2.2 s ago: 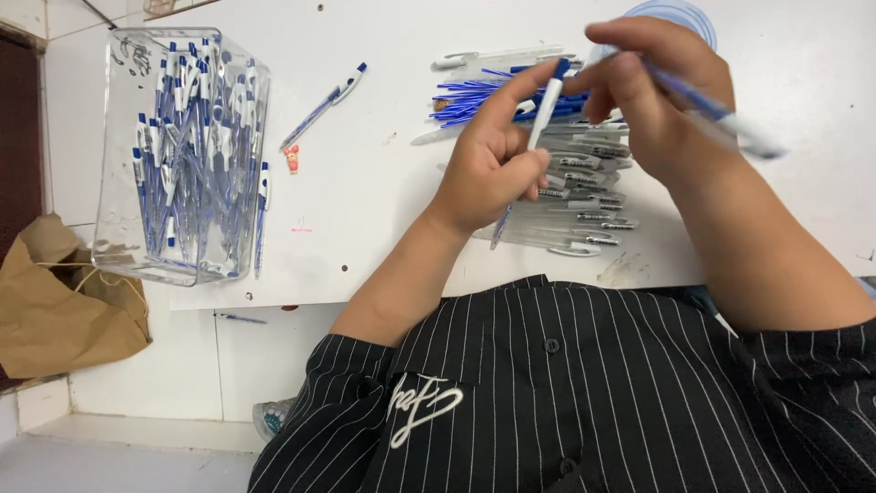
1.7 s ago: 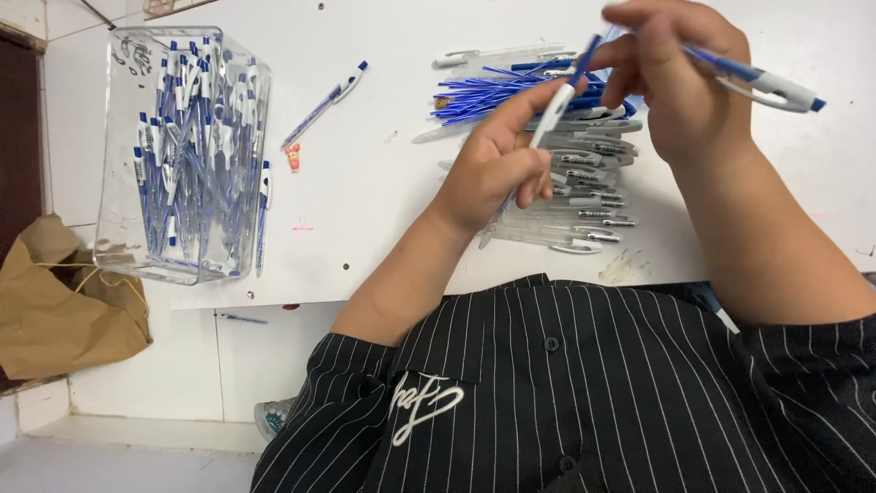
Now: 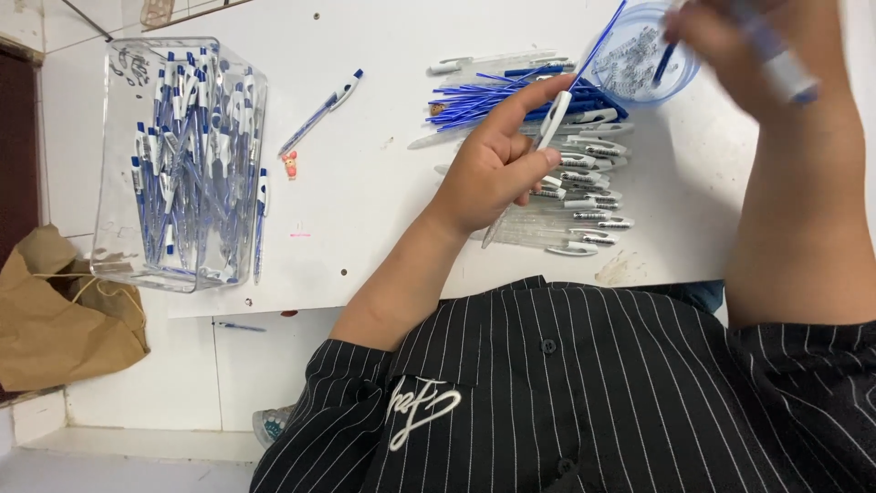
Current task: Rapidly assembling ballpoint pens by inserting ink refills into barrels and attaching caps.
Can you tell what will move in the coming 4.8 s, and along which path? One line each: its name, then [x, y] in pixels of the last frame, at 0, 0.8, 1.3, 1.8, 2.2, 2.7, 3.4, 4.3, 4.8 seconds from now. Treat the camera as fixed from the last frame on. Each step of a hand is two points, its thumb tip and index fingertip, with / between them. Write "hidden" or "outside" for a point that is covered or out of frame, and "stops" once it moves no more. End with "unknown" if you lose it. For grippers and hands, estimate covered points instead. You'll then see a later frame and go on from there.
blue and white ballpoint pen: [760, 38] [760, 53] [565, 121] [636, 67] [708, 12] [675, 67] [688, 55] [647, 140] [666, 100]
clear pen barrel with white clip: [531, 164] [537, 172] [503, 136] [568, 129] [574, 125] [548, 130] [536, 128] hidden hidden
clear ballpoint pen with white clip: [322, 114] [322, 114] [322, 114] [322, 114] [322, 114] [322, 114] [335, 94] [543, 97] [534, 162]
thin blue ink refill: [597, 45] [626, 55] [528, 94] hidden hidden hidden hidden hidden hidden
left hand: [554, 153]/[567, 77] [562, 163]/[581, 85] [523, 122]/[516, 45] [590, 118]/[624, 62] [582, 115]/[636, 50] [575, 159]/[582, 126] [336, 101]/[340, 98] [550, 114]/[538, 85] [553, 159]/[575, 85]
right hand: [647, 47]/[660, 25] [658, 6]/[643, 25] [540, 98]/[534, 86] unknown

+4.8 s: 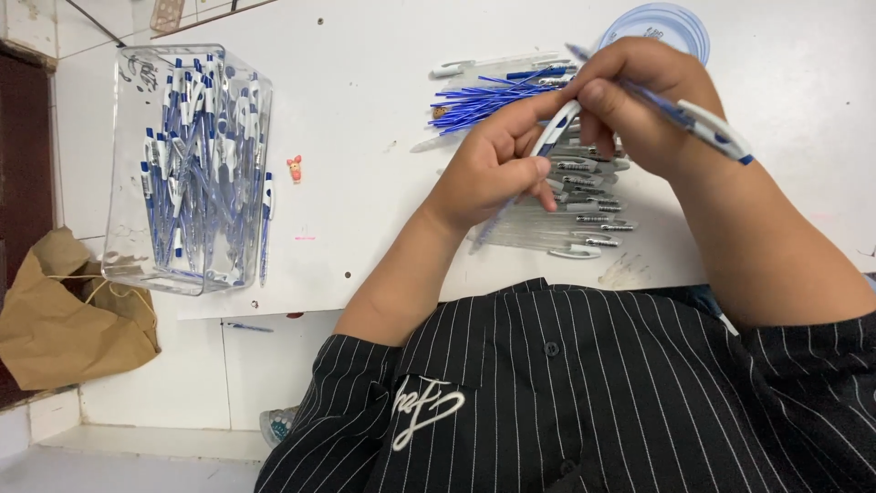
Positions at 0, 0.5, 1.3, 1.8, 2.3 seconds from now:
blue and white ballpoint pen: [664, 105] [681, 102] [755, 37] [606, 119] [606, 150]
clear ballpoint pen with white clip: [528, 171] [513, 159] [532, 177] [519, 138] [520, 125]
dark blue pen plunger: [550, 40] [560, 52] [621, 52] [548, 89] hidden
left hand: [551, 165]/[573, 90] [531, 144]/[550, 72] [554, 165]/[582, 91] [532, 111]/[512, 55] [513, 93]/[479, 76]
right hand: [580, 85]/[572, 92] [618, 97]/[559, 84] [646, 15]/[636, 27] [559, 95]/[552, 79] [542, 149]/[535, 103]

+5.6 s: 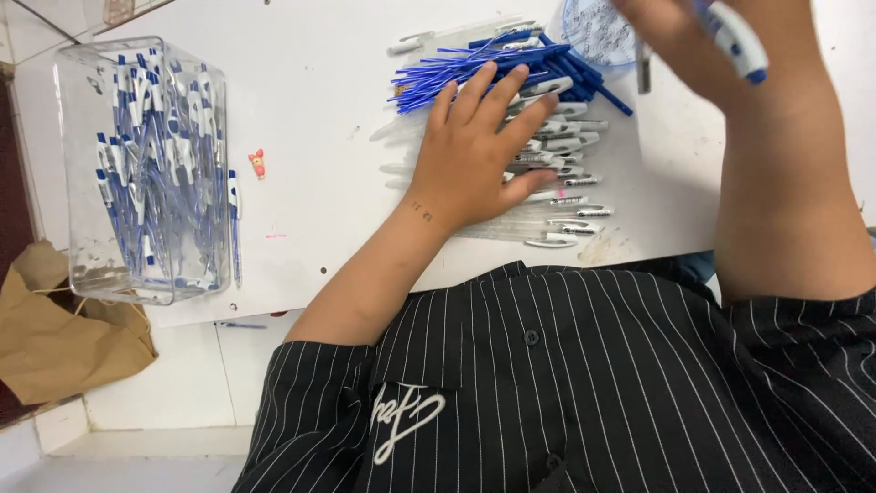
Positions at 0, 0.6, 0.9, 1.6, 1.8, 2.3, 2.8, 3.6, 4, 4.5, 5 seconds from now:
blue and white ballpoint pen: [714, 21] [517, 223] [619, 198] [719, 114] [790, 90] [727, 65] [604, 99] [656, 74] [679, 68] [667, 92] [656, 115]
clear ballpoint pen with white clip: [642, 34] [478, 170] hidden hidden hidden hidden hidden hidden hidden hidden hidden
clear ballpoint pen with white printed grip: hidden hidden hidden hidden [120, 221] [442, 58] [488, 80] [527, 165] [537, 175] [518, 155] [507, 149]
dark blue pen plunger: hidden hidden hidden hidden hidden hidden hidden hidden [574, 86] [540, 40] [523, 34]
left hand: [559, 176]/[553, 100] [381, 131]/[371, 106] [191, 172]/[169, 158] [174, 208]/[147, 209] [136, 243]/[141, 241] [437, 74]/[456, 24] [501, 88]/[493, 48] [541, 167]/[552, 71] [553, 180]/[568, 88] [535, 161]/[527, 61] [518, 145]/[505, 51]
right hand: [642, 19]/[647, 30] [478, 197]/[478, 179] [558, 158]/[561, 128] [668, 67]/[665, 56] [733, 29]/[745, 8] [639, 17]/outside [513, 85]/[506, 64] [553, 57]/[545, 73] [575, 72]/[563, 77] outside/[619, 41] [526, 105]/[521, 93]

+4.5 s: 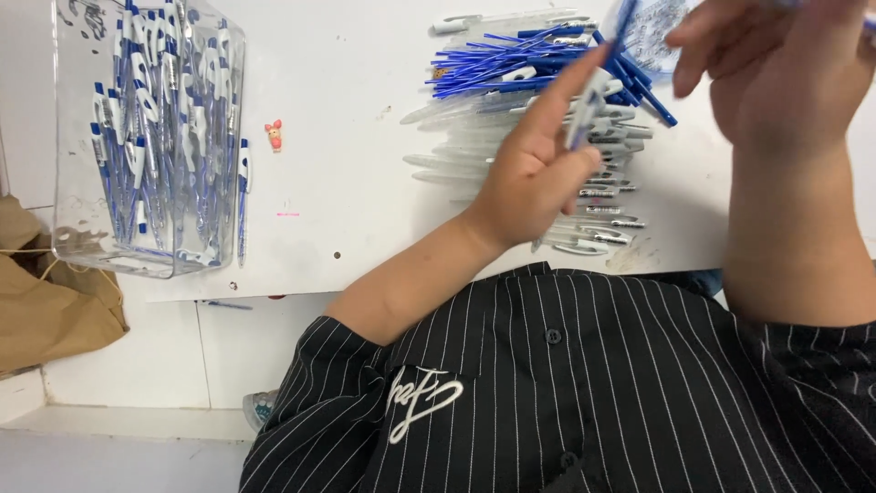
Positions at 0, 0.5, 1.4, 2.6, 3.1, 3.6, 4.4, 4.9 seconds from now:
blue and white ballpoint pen: [747, 97] [732, 120] hidden [848, 26] [834, 30] [820, 33] [766, 109] [710, 145]
clear ballpoint pen with white printed grip: [574, 148] [558, 141] [495, 104] [673, 5] [716, 9] [763, 12] [671, 140] [666, 119]
dark blue pen plunger: [620, 27] [596, 19] hidden hidden hidden hidden hidden hidden
thin blue ink refill: hidden hidden hidden [588, 57] [594, 29] [546, 56] hidden hidden
left hand: [588, 156]/[605, 48] [567, 138]/[576, 35] [508, 103]/outside [561, 77]/[567, 71] [541, 58]/[547, 54] [517, 78]/[527, 79] [222, 75]/[209, 66] [160, 139]/[172, 150]
right hand: outside/[685, 41] [591, 96]/[587, 82] [778, 31]/[771, 7] outside unknown

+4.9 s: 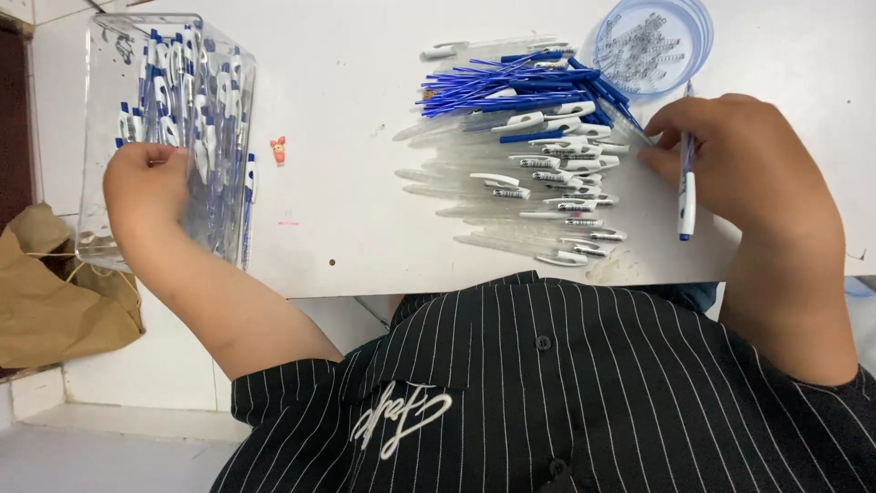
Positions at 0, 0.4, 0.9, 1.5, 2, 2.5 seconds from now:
blue and white ballpoint pen: [687, 162] [648, 218] [646, 218] [696, 88] [643, 138] [691, 108]
clear ballpoint pen with white printed grip: [643, 137] [595, 169] hidden hidden hidden hidden
blue and white retractable pen: hidden hidden [420, 58] [546, 85] [542, 90] [524, 136]
left hand: [174, 155]/[184, 166] [139, 164]/[145, 154] [408, 93]/[416, 69] [534, 101]/[560, 67] [543, 110]/[547, 70] [530, 145]/[556, 50]
right hand: [649, 150]/[653, 137] [603, 184]/[595, 170] [564, 167]/[569, 116] [664, 33]/[584, 17] [565, 98]/[557, 79] [623, 47]/[584, 28]

